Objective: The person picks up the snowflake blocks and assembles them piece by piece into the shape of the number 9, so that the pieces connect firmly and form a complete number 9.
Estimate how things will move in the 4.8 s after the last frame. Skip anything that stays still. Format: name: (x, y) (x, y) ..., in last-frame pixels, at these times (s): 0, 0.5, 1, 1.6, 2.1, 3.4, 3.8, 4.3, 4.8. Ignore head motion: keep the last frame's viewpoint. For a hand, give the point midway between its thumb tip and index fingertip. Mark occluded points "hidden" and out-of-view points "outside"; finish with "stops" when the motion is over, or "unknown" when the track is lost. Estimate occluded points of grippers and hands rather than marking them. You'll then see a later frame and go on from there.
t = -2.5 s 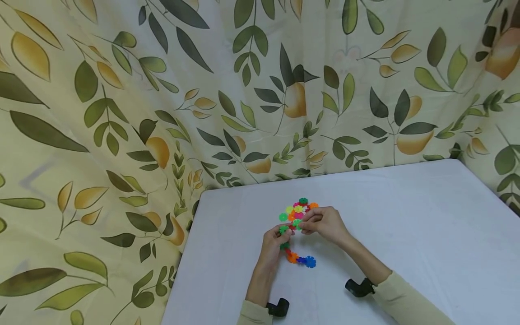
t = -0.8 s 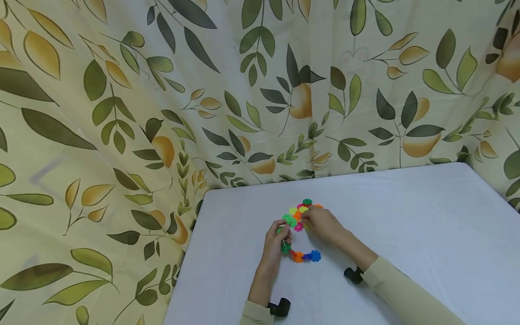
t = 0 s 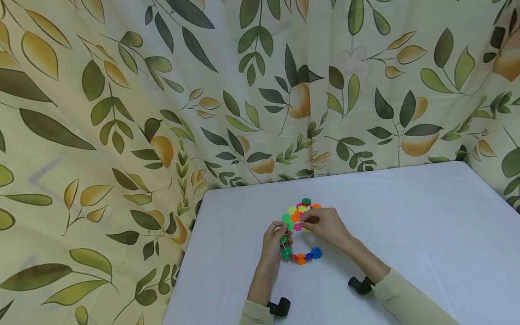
yellow snowflake block: (307, 229) (307, 229) (307, 229) (307, 229) (307, 229) (300, 220) (296, 218) (297, 220) (296, 222)

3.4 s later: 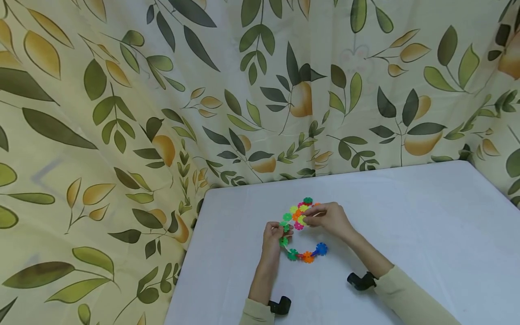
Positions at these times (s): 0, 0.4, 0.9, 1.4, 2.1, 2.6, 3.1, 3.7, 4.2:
light green snowflake block: (286, 227) (285, 227) (284, 227) (285, 228) (284, 228) (283, 232) (283, 236) stops
yellow snowflake block: (301, 219) (298, 217) (298, 220) (298, 222) (297, 223) (291, 221) (288, 223) stops
left hand: (292, 225) (298, 222) (301, 223) (302, 225) (302, 225) (297, 223) stops
right hand: (313, 218) (310, 216) (311, 218) (310, 219) (310, 219) (310, 221) (308, 226) (310, 229) (309, 221)

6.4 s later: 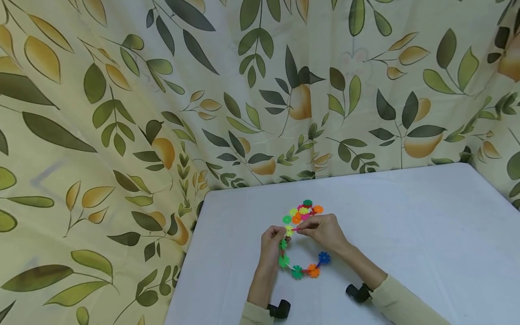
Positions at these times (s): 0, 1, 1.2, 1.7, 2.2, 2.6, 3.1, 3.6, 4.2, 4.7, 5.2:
yellow snowflake block: (304, 211) (304, 211) (303, 213) (303, 219) (305, 219) (305, 216) (302, 219) (298, 221) (298, 221) (298, 223) (298, 226)
right hand: (307, 231) (310, 214) (313, 215) (316, 221) (312, 220) (315, 216) (312, 218) (311, 219) (311, 220) (310, 222) (310, 225)

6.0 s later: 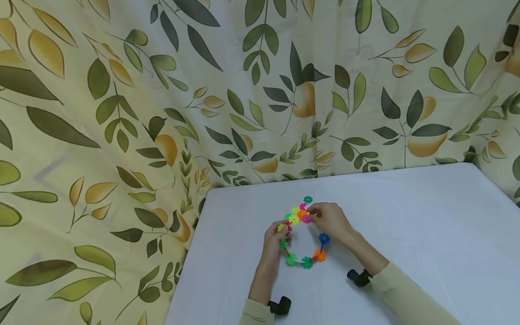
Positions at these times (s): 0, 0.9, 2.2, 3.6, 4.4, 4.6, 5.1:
light green snowflake block: (284, 245) (285, 253) (286, 257) (290, 260) stops
yellow snowflake block: (280, 227) hidden (282, 241) (284, 244) stops
pink snowflake block: (287, 224) hidden hidden (286, 237) hidden hidden hidden
yellow snowflake block: (294, 219) (291, 225) (291, 228) (287, 230) stops
pink snowflake block: (306, 219) (304, 218) (297, 223) (293, 224) stops
right hand: (316, 215) (314, 217) (309, 227) (313, 213) (315, 212) (314, 215) (313, 219)

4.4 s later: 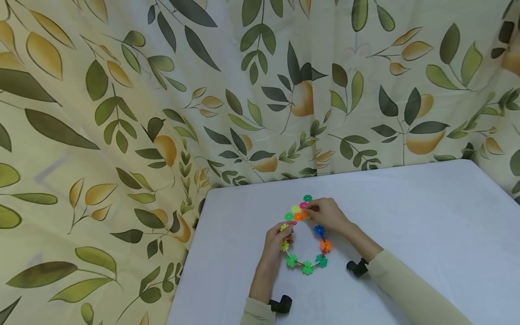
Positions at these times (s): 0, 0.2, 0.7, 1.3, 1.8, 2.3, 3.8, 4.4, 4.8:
yellow snowflake block: (284, 227) (284, 228) (284, 228) (285, 228) (286, 229) (286, 228) (284, 237) stops
orange snowflake block: (306, 213) (304, 215) (300, 219) (300, 220) (299, 221) (299, 219) (292, 224) stops
right hand: (314, 211) (313, 214) (312, 217) (313, 217) (312, 220) (311, 220) (321, 211) (324, 206) (315, 216)

